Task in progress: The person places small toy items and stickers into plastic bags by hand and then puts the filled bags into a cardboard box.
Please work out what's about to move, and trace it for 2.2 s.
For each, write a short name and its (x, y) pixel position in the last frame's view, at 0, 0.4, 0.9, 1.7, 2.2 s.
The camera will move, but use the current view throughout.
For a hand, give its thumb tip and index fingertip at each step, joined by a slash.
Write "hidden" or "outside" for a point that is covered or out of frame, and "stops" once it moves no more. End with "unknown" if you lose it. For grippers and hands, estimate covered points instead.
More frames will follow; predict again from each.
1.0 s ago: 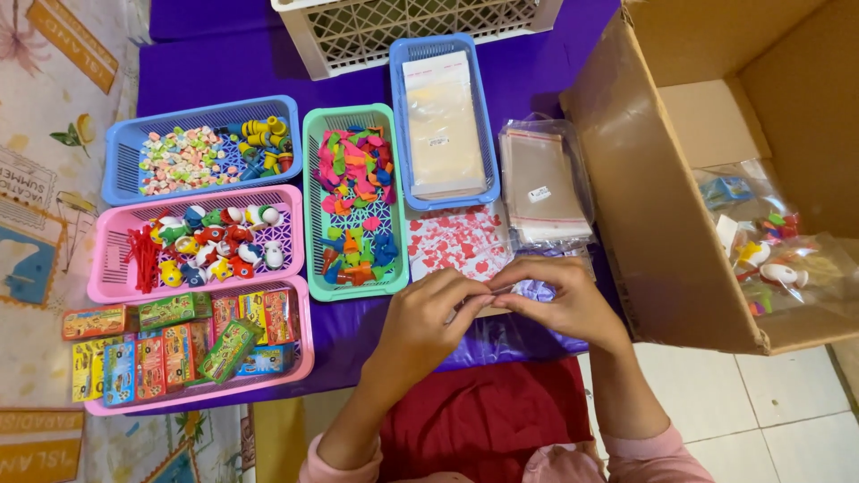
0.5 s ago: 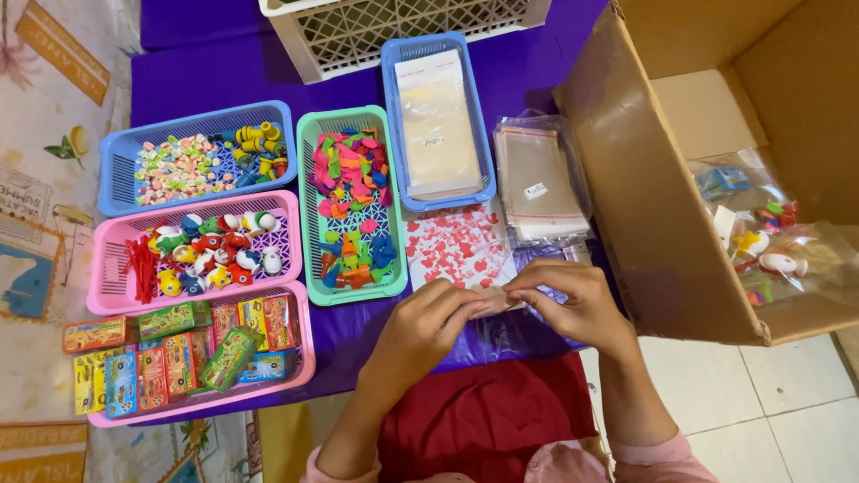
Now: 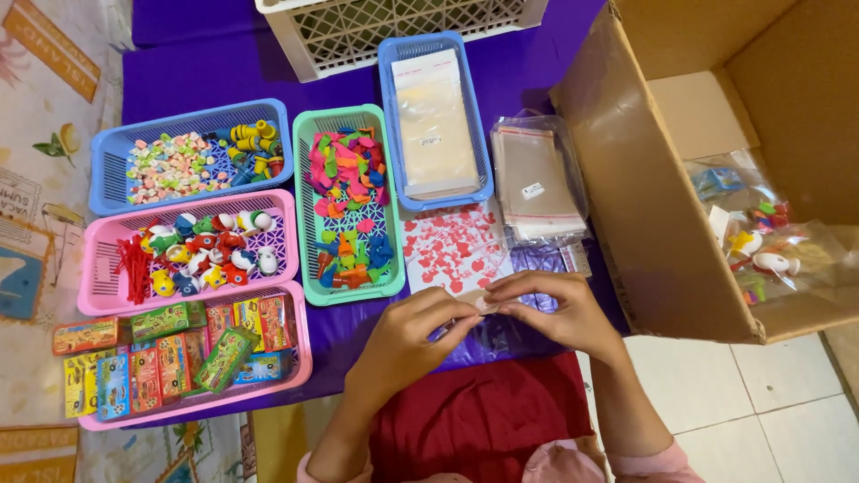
small clear plastic bag of toys: (481, 305) (480, 306) (492, 311) outside outside
left hand: (478, 317)/(481, 318) (453, 304)/(465, 304) (441, 312)/(464, 300) (498, 284)/(507, 259) (486, 274)/(493, 252)
right hand: (501, 309)/(496, 301) (504, 296)/(501, 294) (529, 297)/(520, 296) outside (688, 231)/(669, 222)

